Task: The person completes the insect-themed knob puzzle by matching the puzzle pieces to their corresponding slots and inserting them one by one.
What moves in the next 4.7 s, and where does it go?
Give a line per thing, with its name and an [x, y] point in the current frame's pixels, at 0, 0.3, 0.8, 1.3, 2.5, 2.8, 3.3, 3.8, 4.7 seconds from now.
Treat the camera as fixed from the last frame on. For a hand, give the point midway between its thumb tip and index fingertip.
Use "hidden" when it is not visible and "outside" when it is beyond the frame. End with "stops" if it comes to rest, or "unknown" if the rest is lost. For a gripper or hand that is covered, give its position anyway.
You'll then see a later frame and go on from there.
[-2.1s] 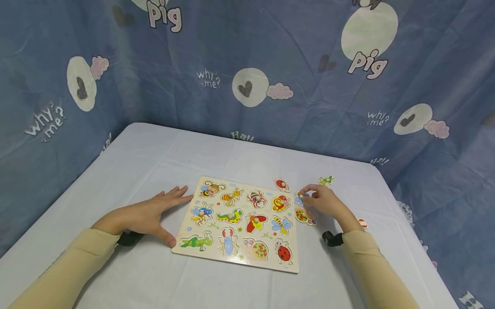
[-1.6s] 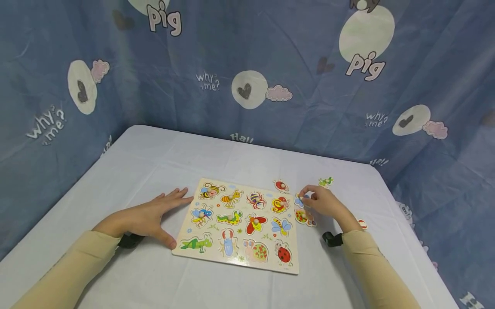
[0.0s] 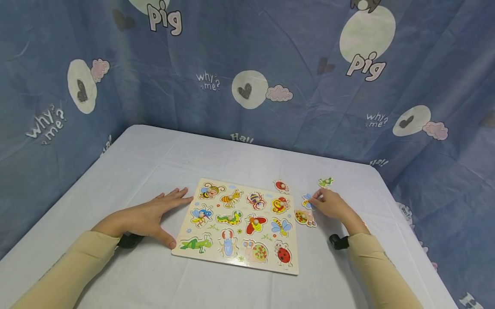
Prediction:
blue butterfly puzzle piece: [309, 202] [308, 202] [309, 202] [310, 204] [286, 219] [284, 222] [280, 224] stops
right hand: [304, 200] [302, 199] [303, 200] [306, 202] [283, 217] [280, 220] [276, 225] stops

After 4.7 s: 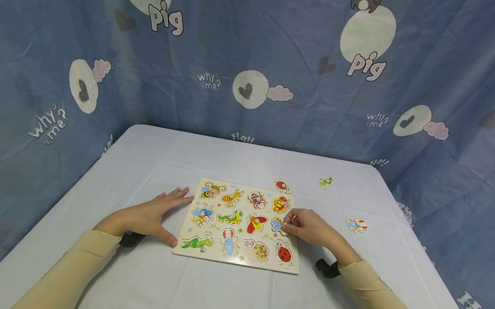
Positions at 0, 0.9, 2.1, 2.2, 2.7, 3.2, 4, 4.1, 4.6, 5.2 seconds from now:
green mantis puzzle piece: [326, 182] [326, 182] [326, 182] [326, 182] [326, 184] [327, 182] [324, 185] [323, 185] [318, 184] [307, 182]
right hand: [276, 227] [275, 228] [315, 181] [316, 181] [320, 184] [321, 184] [315, 186] [315, 186] [311, 185] [298, 182]

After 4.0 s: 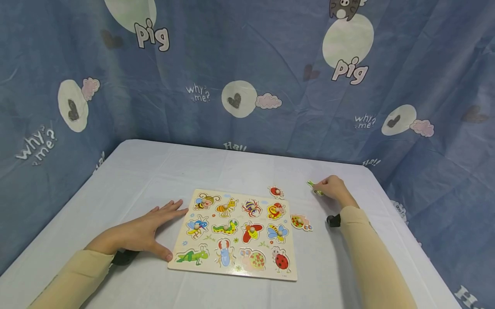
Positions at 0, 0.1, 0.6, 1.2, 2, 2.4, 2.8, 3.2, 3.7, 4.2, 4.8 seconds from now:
green mantis puzzle piece: [316, 188] [315, 188] [310, 188] [298, 186] [268, 194] [253, 202] [245, 210] [237, 217] [223, 228] [203, 243] [187, 257]
right hand: [309, 189] [309, 189] [304, 188] [291, 187] [264, 196] [252, 205] [244, 213] [237, 219] [224, 230] [204, 242] [189, 257]

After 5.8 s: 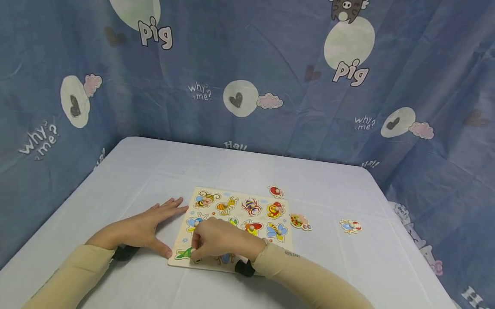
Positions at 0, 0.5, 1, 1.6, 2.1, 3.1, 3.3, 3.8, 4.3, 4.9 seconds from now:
right hand: [189, 253] [188, 253] [197, 249] [214, 235] [238, 219] [303, 204] [315, 202] [335, 210] [344, 220] [344, 227]

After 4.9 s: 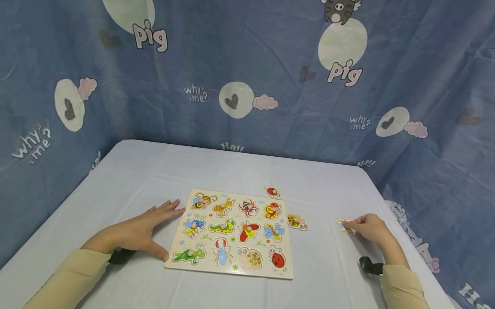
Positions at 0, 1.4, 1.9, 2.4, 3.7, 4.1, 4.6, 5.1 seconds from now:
blue and red stag beetle puzzle piece: [345, 226] [332, 220] [330, 219] [316, 216] [250, 233] [231, 243] [222, 250] [220, 252]
right hand: [341, 226] [324, 221] [323, 220] [307, 216] [244, 233] [227, 241] [218, 248] [215, 251]

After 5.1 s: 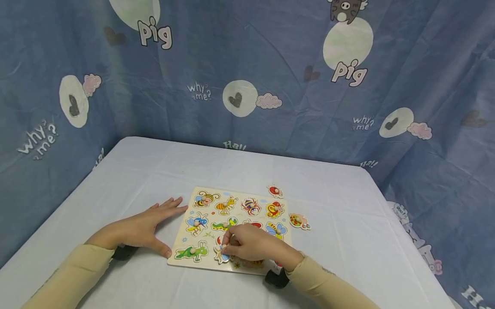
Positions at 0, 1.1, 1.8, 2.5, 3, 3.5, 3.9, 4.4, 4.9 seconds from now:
spotted snail puzzle piece: [299, 221] [299, 221] [299, 221] [299, 221] [299, 221] [297, 221] [303, 220] [309, 223] [310, 222]
right hand: [217, 249] [219, 250] [248, 232] [277, 222] [286, 218] [288, 219] [294, 220] [302, 221] [304, 222]

